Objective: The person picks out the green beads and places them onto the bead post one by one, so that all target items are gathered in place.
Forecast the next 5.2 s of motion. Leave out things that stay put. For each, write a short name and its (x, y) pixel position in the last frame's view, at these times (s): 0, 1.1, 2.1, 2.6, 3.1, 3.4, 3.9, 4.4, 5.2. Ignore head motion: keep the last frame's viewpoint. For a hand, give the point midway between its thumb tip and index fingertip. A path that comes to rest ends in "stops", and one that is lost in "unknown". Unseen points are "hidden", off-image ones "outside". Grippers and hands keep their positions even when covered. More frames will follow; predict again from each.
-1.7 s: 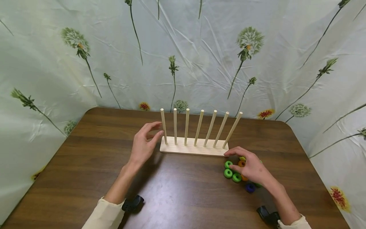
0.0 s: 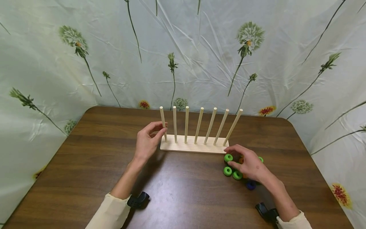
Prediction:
green bead: (228, 158) (229, 143) (233, 134) (235, 129) (238, 125) (239, 122) (243, 115) (244, 111) (242, 110)
right hand: (226, 159) (225, 145) (231, 136) (233, 131) (237, 126) (239, 123) (243, 117) (243, 112) (241, 110)

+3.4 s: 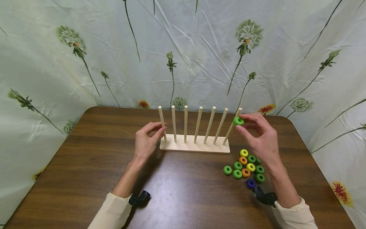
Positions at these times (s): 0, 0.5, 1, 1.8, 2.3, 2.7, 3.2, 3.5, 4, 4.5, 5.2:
green bead: (238, 121) (242, 114) (243, 110) (241, 109) (239, 111) (224, 143) stops
right hand: (238, 122) (242, 116) (242, 111) (240, 109) (239, 111) (239, 115) (240, 122) (239, 127) (235, 135) (236, 143) (228, 154)

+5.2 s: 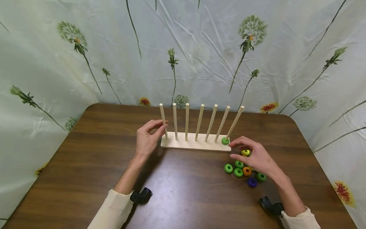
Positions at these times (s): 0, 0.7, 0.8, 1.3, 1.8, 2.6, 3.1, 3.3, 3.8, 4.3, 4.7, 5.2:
green bead: (228, 169) (228, 169) (228, 169) (228, 169) (228, 168) (228, 155) (230, 150) (231, 147) (232, 140) (235, 136) (237, 130) (239, 124)
right hand: (229, 152) (225, 162) (224, 163) (224, 167) (225, 169) (226, 156) (228, 152) (228, 150) (230, 141) (233, 138) (237, 132) (239, 126)

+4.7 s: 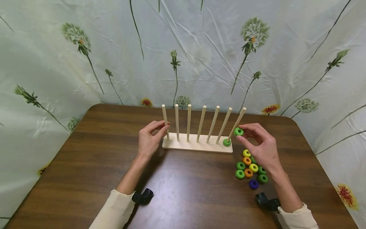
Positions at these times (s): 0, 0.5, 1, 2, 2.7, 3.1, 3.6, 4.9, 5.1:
green bead: (239, 132) (241, 126) (243, 120) (247, 109) (244, 109) (228, 140) stops
right hand: (238, 133) (241, 127) (244, 121) (248, 110) (245, 109) (245, 113) (244, 120) (252, 139) (252, 141)

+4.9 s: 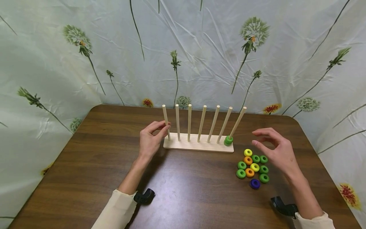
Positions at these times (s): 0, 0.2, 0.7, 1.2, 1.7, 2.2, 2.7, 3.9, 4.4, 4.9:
green bead: (264, 159) (264, 159) (264, 159) (264, 159) (264, 159) (264, 159) (263, 159) (266, 143) (261, 136) (257, 130)
right hand: (252, 138) (252, 140) (253, 145) (255, 150) (257, 153) (260, 157) (259, 159) (262, 143) (259, 136) (255, 131)

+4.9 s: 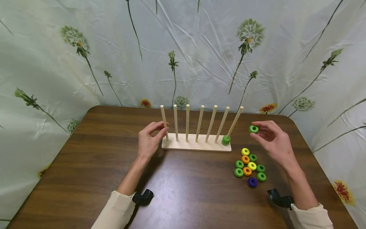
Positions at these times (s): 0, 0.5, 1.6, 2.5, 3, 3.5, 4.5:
green bead: (254, 129) (249, 123) (249, 113) (246, 107) (243, 107) (228, 135) (228, 135)
right hand: (252, 130) (249, 124) (249, 114) (247, 109) (243, 108) (242, 111) (247, 126)

